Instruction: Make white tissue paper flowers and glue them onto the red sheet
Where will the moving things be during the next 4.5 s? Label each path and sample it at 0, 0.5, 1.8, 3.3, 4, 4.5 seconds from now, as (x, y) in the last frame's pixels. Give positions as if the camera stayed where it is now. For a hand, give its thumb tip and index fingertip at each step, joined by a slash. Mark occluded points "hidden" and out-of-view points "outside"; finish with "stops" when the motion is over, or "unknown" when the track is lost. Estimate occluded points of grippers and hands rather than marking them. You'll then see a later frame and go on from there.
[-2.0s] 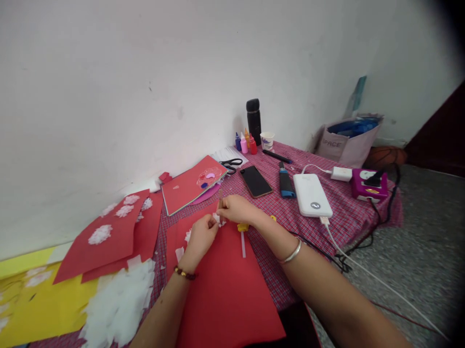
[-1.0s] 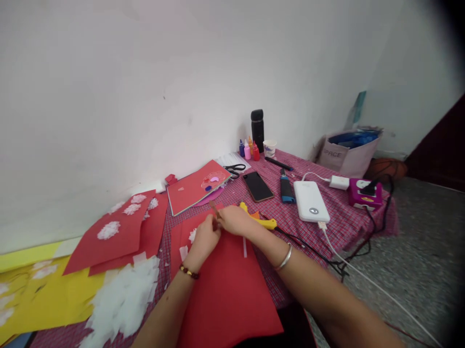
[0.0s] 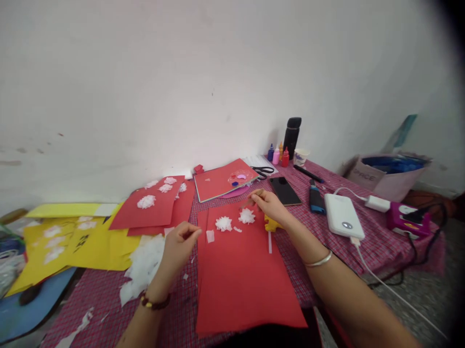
thin wooden stick: (252, 197) (249, 198) (262, 189) (200, 238) (187, 226) (185, 223)
red sheet with two white flowers: (243, 266) (243, 266) (243, 266) (243, 266) (237, 261) (239, 253)
small white tissue square: (210, 236) (210, 236) (181, 239) hidden hidden (194, 244)
left hand: (199, 229)/(199, 235) (207, 233)/(207, 237) (188, 233)/(189, 227) (201, 237)/(202, 240) (197, 237)/(197, 235) (189, 233)/(187, 238)
right hand: (252, 195)/(249, 198) (256, 189)/(255, 193) (257, 190)/(255, 193) (230, 246)/(218, 221) (254, 330)/(237, 284) (248, 318)/(228, 299)

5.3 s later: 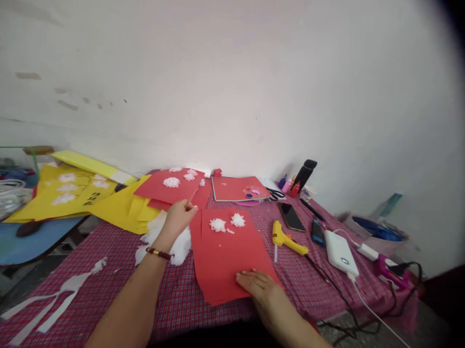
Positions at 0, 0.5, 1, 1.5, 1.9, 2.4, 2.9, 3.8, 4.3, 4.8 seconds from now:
thin wooden stick: (192, 198) (199, 204) (199, 203) (199, 204) (202, 207) (210, 207) (242, 225) (197, 206) (198, 211) (197, 214)
yellow hot glue gun: (283, 239) (283, 239) (283, 239) (286, 231) (280, 221) (271, 209) (296, 200) (252, 219) (248, 220) (250, 227)
red sheet with two white flowers: (231, 253) (238, 243) (242, 259) stops
small white tissue square: (205, 221) (202, 214) (202, 214) (202, 214) (204, 215) (210, 231) stops
left hand: (196, 207)/(189, 213) (202, 212)/(194, 218) (202, 212)/(195, 219) (202, 212)/(195, 218) (204, 213)/(196, 221) (217, 216)/(212, 221) (238, 226)/(235, 229) (202, 217)/(199, 221) (201, 216)/(193, 226) (202, 217)/(192, 226)
right hand: (253, 294)/(234, 281) (255, 284)/(238, 270) (294, 251)/(284, 233) (294, 238)/(290, 233) unknown

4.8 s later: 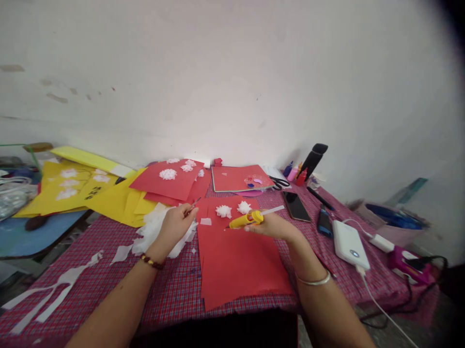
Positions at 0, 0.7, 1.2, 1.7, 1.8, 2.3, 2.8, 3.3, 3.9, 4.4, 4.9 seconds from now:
thin wooden stick: (192, 206) (196, 209) (201, 210) (202, 212) (201, 212) (197, 207) (202, 208) (204, 209) stops
yellow hot glue gun: (247, 219) (253, 231) (250, 227) (247, 225) (247, 225) (254, 224) (252, 226) (246, 228) (252, 228) (242, 228) (246, 226)
left hand: (196, 209)/(186, 219) (199, 209)/(194, 223) (202, 211)/(194, 225) (202, 212)/(197, 226) (202, 212)/(197, 226) (199, 208)/(190, 222) stops
right hand: (246, 230)/(242, 225) (253, 240)/(258, 237) (248, 235)/(254, 233) (244, 234)/(250, 231) (243, 234)/(250, 231) (250, 233)/(256, 232) (247, 235)/(255, 234) (242, 236)/(250, 235) (248, 236)/(257, 236) (238, 235)/(246, 234) (243, 232)/(253, 235)

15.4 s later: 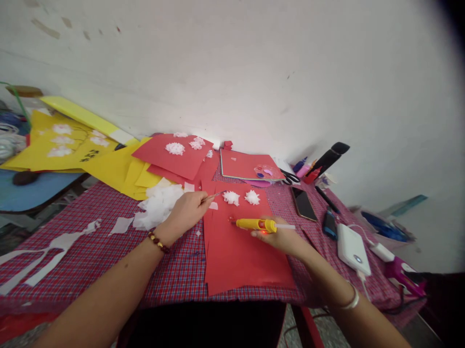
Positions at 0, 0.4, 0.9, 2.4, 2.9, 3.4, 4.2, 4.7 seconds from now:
left hand: (213, 198)/(201, 209) (213, 198)/(200, 208) (213, 198)/(201, 208) (213, 199)/(202, 208) (213, 198)/(201, 208) (213, 199)/(202, 208) (213, 199)/(201, 209) (212, 197)/(207, 201)

